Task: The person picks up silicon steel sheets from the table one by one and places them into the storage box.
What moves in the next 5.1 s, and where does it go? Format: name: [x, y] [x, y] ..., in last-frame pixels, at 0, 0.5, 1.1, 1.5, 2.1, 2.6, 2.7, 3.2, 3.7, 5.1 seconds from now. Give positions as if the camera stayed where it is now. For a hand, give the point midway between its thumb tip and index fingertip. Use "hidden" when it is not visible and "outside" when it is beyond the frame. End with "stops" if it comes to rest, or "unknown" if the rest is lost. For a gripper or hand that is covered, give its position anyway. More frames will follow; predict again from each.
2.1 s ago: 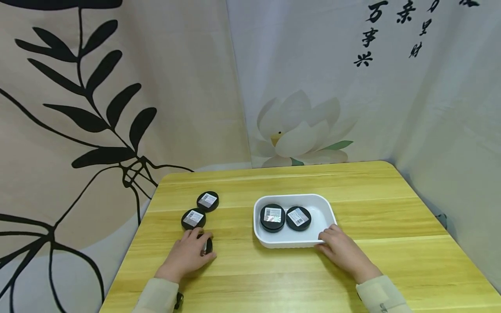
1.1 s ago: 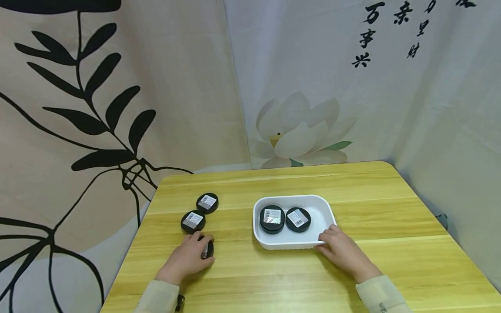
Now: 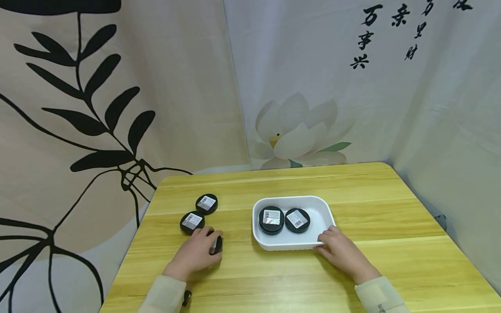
black round disc with white label: [212, 243] [218, 241] [225, 235] [230, 232] [237, 230] [241, 228] [242, 227] [248, 224] [254, 221] [267, 213]
left hand: [218, 242] [224, 240] [231, 234] [235, 231] [242, 230] [247, 228] [248, 227] [254, 225] [259, 222] [272, 215]

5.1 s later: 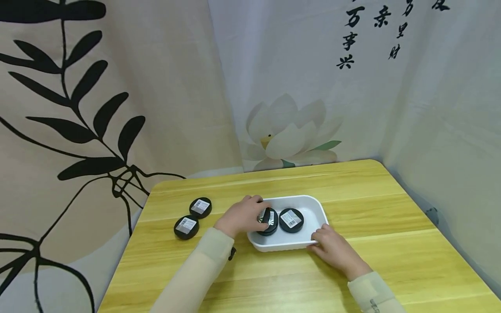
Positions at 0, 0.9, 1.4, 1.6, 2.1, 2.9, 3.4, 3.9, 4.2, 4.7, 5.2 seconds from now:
black round disc with white label: [260, 214] [273, 210] [279, 209] [280, 209] [283, 209] [289, 210] [291, 211] [292, 212] stops
left hand: [265, 215] [278, 212] [283, 211] [284, 211] [286, 212] [294, 214] [295, 215] [297, 216] [299, 216] stops

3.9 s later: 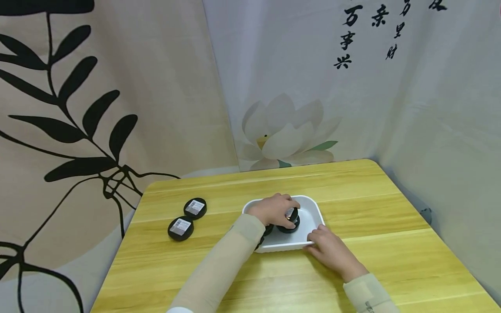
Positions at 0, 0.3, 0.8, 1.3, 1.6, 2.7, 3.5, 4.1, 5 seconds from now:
left hand: [293, 217] [295, 217] [295, 219] [295, 221] [295, 221] [294, 225] [295, 221] [294, 216] [284, 209]

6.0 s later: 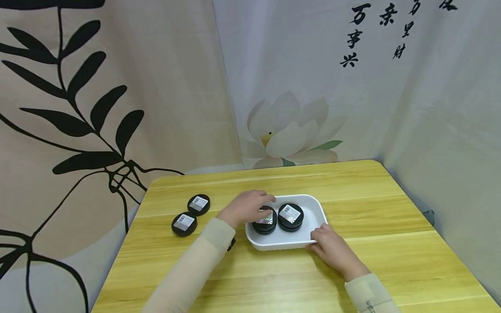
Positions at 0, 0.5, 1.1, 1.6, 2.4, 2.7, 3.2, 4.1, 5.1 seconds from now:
left hand: [269, 207] [267, 208] [259, 209] [253, 210] [247, 213] [244, 212] [238, 215] [224, 221] [213, 222]

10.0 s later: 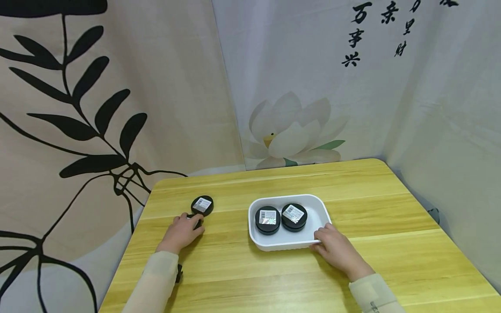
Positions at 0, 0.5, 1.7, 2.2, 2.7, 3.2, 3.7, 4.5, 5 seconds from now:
black round disc with white label: [190, 223] [193, 221] [202, 218] [205, 217] [210, 216] [216, 215] [221, 213] [230, 211] [234, 210]
left hand: [200, 223] [202, 221] [211, 218] [213, 218] [219, 217] [224, 216] [229, 215] [238, 213] [243, 212]

